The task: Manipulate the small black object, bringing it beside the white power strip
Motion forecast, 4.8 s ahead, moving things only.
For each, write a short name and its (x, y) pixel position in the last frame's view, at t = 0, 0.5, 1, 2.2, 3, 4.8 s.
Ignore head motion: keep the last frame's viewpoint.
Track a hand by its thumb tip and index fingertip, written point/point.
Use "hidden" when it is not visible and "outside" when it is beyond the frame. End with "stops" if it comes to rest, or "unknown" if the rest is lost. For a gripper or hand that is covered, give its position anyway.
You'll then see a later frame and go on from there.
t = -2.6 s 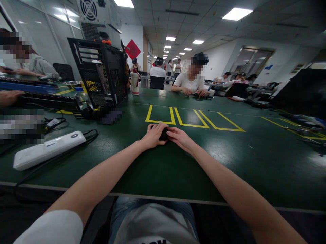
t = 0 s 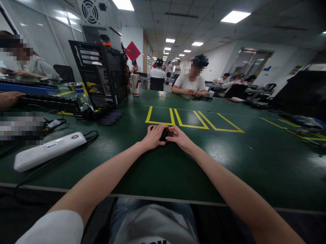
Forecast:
small black computer mouse: (164, 135) (168, 137) (169, 137) (168, 133) (178, 167) (75, 166)
left hand: (165, 142)/(169, 129) (169, 143)/(172, 130) (169, 143)/(172, 130) (171, 138)/(169, 129) (182, 183)/(186, 154) (83, 163)/(86, 154)
right hand: (167, 139)/(169, 131) (171, 135)/(171, 131) (171, 136)/(172, 131) (174, 140)/(172, 136) (184, 172)/(180, 152) (226, 169)/(226, 163)

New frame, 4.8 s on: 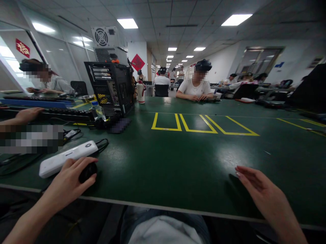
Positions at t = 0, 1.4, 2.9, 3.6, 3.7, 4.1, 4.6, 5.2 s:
small black computer mouse: (88, 172) (164, 135) (173, 140) stops
left hand: (95, 170)/(98, 161) (168, 141)/(166, 133) (175, 147)/(177, 134) stops
right hand: (238, 175)/(238, 169) (178, 139)/(176, 137) stops

